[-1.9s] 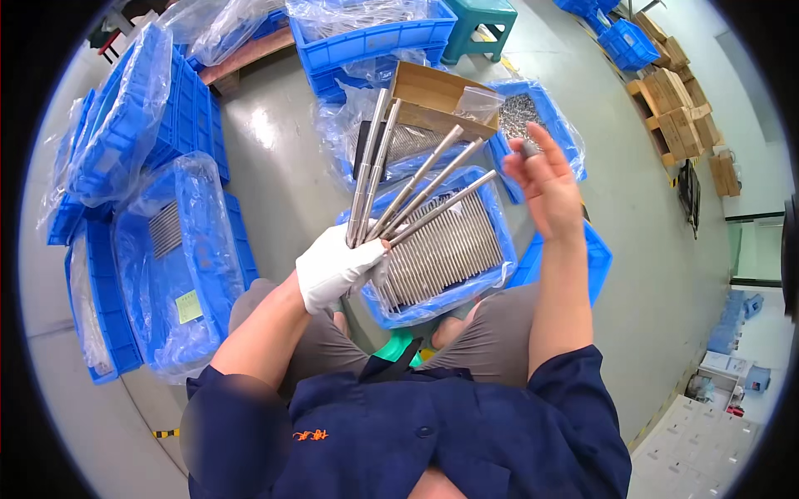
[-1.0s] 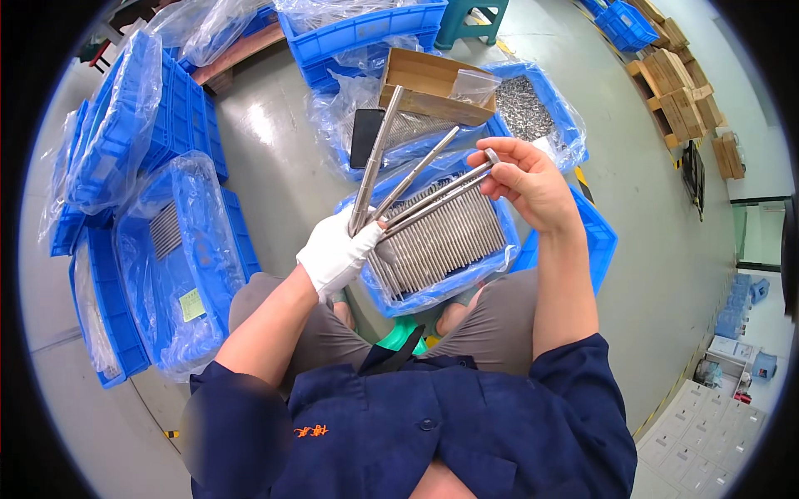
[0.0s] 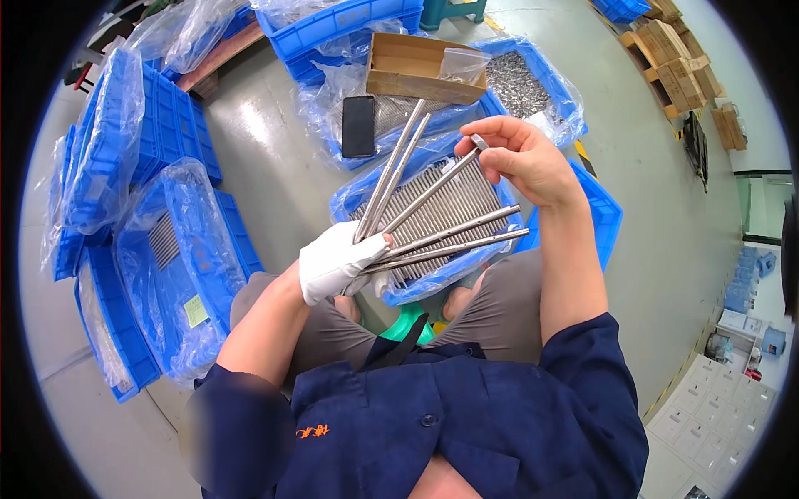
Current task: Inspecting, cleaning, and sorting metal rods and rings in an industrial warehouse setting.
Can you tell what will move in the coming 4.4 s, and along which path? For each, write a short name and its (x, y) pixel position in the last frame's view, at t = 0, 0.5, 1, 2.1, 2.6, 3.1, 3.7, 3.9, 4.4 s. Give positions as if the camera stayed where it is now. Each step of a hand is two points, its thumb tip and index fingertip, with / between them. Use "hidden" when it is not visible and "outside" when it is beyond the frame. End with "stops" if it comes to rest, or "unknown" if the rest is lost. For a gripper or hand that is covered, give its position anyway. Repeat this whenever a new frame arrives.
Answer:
bunch of steel rods: (422, 210) (416, 212) (435, 239) (442, 251) (441, 241) (445, 248) (440, 239) stops
small metal ring gauge: (479, 142) (511, 124) (473, 140) (490, 150) (486, 140) (494, 149) (489, 139) (483, 147) (429, 202)
left hand: (393, 237)/(384, 260) (391, 233)/(381, 282) (403, 259)/(391, 300) (406, 276)/(385, 304) (406, 265)/(391, 297) (407, 273)/(392, 298) (403, 270)/(388, 298) (401, 272)/(387, 303) (403, 268)/(398, 298)
right hand: (484, 154)/(464, 130) (518, 127)/(497, 109) (480, 147)/(461, 132) (497, 154)/(472, 137) (488, 149)/(471, 130) (501, 156)/(474, 136) (498, 136)/(477, 127) (492, 149)/(465, 134) (433, 223)/(416, 198)

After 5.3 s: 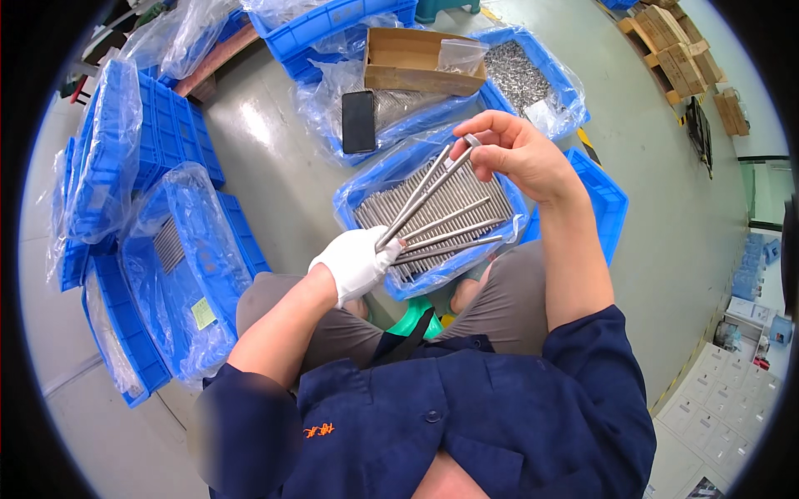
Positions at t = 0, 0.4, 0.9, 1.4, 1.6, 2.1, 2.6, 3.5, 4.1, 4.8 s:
bunch of steel rods: (429, 212) (422, 201) (417, 196) (415, 197) (411, 195) (415, 195) (415, 193) (416, 197) (414, 194) (415, 191)
small metal ring gauge: (472, 141) (464, 130) (467, 142) (465, 145) (465, 147) (461, 138) (472, 131) (470, 145) (462, 137) (433, 169)
left hand: (402, 245)/(390, 259) (397, 229)/(386, 236) (388, 225)/(376, 228) (385, 225)/(374, 226) (381, 224)/(368, 226) (386, 225)/(374, 228) (389, 219)/(374, 226) (386, 224)/(370, 223) (386, 220)/(370, 222) (391, 215)/(375, 220)
right hand: (473, 150)/(459, 133) (472, 134)/(455, 121) (469, 150)/(451, 130) (466, 155)/(449, 132) (467, 157)/(448, 134) (462, 149)/(448, 125) (481, 136)/(457, 115) (471, 154)/(454, 129) (467, 146)/(450, 125) (421, 191)/(411, 166)

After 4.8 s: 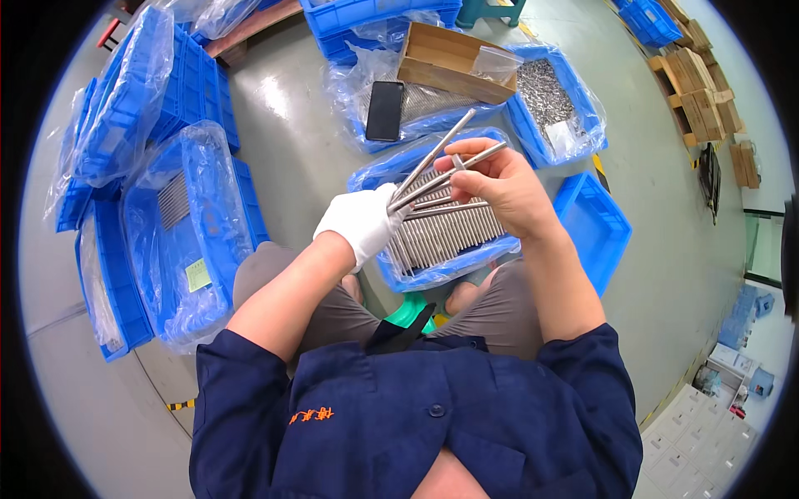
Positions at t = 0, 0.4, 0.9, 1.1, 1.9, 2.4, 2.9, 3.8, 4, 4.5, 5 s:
bunch of steel rods: (433, 183) (430, 185) (385, 135) (385, 120) (425, 216) (499, 159) (466, 162) (404, 146) stops
small metal ring gauge: (458, 163) (573, 117) hidden hidden hidden hidden hidden (508, 110) (505, 114) (491, 122) (540, 106)
left hand: (406, 203)/(389, 206) (410, 213)/(401, 223) (403, 184)/(401, 190) (410, 181)/(409, 183) (432, 226)/(429, 247) (372, 137)/(416, 142) (458, 217)/(471, 236) (402, 189)/(408, 180) (406, 188)/(413, 179) (405, 190)/(409, 180) (398, 187)/(397, 185)
right hand: (444, 182)/(437, 157) (573, 115)/(569, 104) (406, 239)/(398, 236) (365, 281)/(369, 282) (418, 205)/(417, 200) (483, 139)/(484, 147) (436, 173)/(435, 178) (506, 113)/(494, 96) (504, 118)/(492, 97) (490, 126)/(485, 104) (531, 119)/(523, 91)

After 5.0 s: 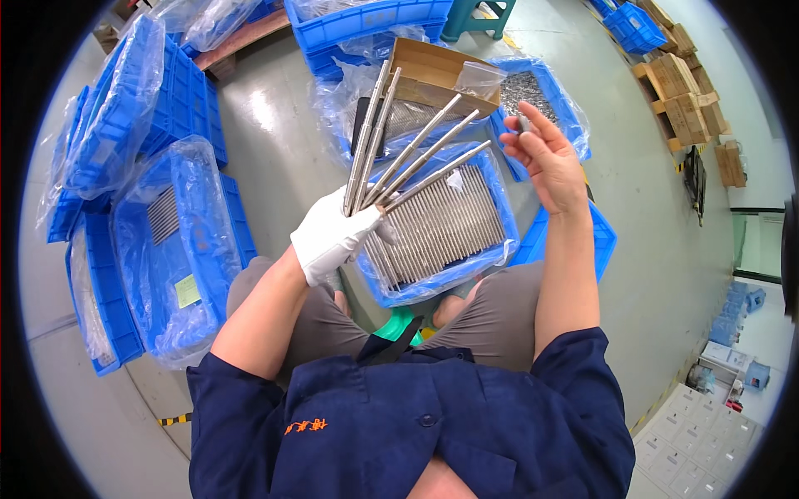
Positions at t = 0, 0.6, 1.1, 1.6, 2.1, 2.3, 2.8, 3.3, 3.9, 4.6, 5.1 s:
bunch of steel rods: (392, 168) (400, 177) (397, 174) (424, 204) (428, 211) (418, 205) (438, 233) (439, 230) (440, 230) (431, 226) (427, 223)
small metal ring gauge: (523, 124) (476, 154) (443, 172) (495, 142) (441, 189) (463, 171) (487, 151) (460, 179) (463, 165) (487, 150) (462, 164)
left hand: (385, 207)/(383, 205) (386, 200)/(382, 205) (379, 197)/(376, 213) (394, 229)/(388, 237) (402, 225)/(396, 246) (393, 217)/(381, 254) (398, 246)/(376, 285) (398, 243)/(382, 276) (401, 246)/(385, 279) (401, 243)/(387, 244) (399, 236)/(383, 241)
right hand: (514, 137)/(506, 109) (481, 162)/(466, 142) (453, 183)/(442, 160) (509, 144)/(481, 126) (444, 203)/(427, 177) (473, 183)/(456, 157) (493, 153)/(472, 142) (463, 190)/(447, 173) (473, 161)/(459, 152) (496, 145)/(475, 140) (465, 172)/(450, 154)

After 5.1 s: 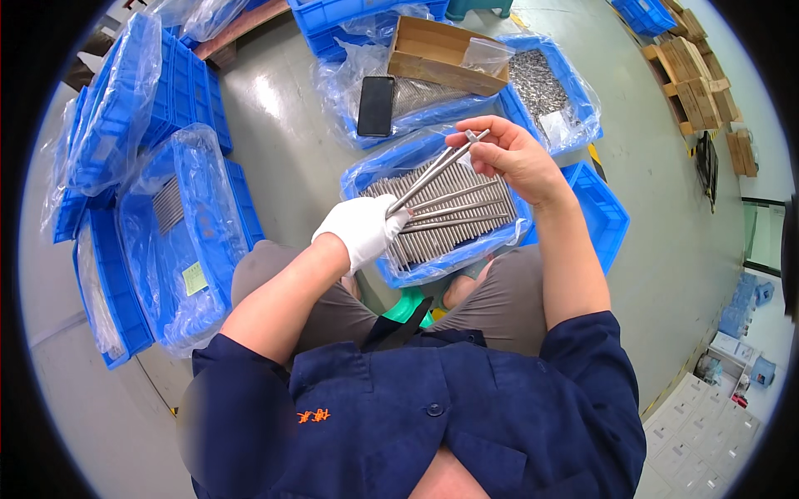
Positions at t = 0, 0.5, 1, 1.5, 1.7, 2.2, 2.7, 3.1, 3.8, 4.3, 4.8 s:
bunch of steel rods: (437, 200) (443, 174) (159, 196) (170, 248) (183, 235) (201, 223) (199, 223) (199, 222) hidden hidden hidden
green paper label: (194, 278) (194, 278) (194, 278) (194, 278) (194, 278) (194, 278) (194, 278) (194, 278) (201, 272) (149, 243) (155, 230)
left hand: (408, 213)/(391, 218) (416, 196)/(408, 201) (191, 219)/(205, 206) (158, 271)/(161, 267) (166, 254)/(170, 250) (188, 230)/(181, 210) (196, 231)/(189, 216) (201, 225)/(188, 211) (205, 276)/(195, 252) (152, 248)/(151, 246) (156, 239)/(153, 238)
right hand: (475, 145)/(459, 128) (499, 133)/(484, 116) (599, 134)/(588, 125) (616, 177)/(609, 183) (617, 181)/(611, 188) (613, 181)/(607, 187) (606, 176)/(604, 180) (605, 176)/(604, 178) stops

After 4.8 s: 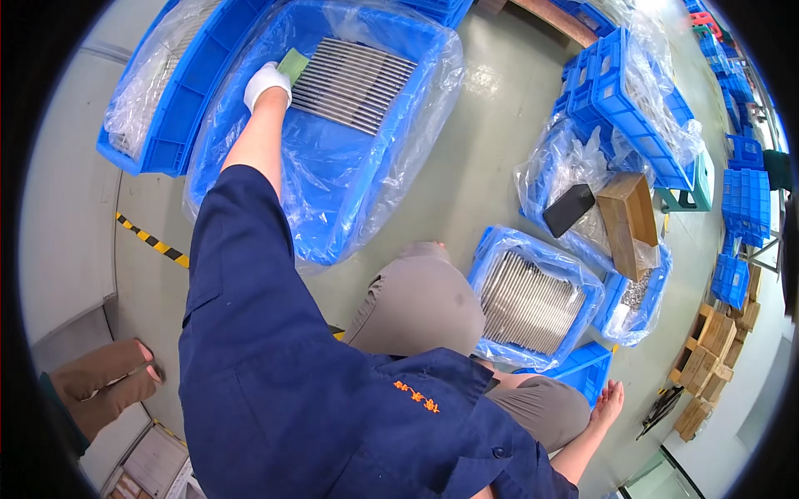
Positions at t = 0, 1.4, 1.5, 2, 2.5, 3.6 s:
green paper label: (291, 67) (276, 73) (276, 73) (276, 73) (281, 79) (320, 63)
left hand: (278, 74)/(273, 67) (331, 56)/(325, 42) (326, 63)/(322, 46) (318, 80)/(302, 58) (270, 95)/(279, 100) (300, 67)/(291, 74)

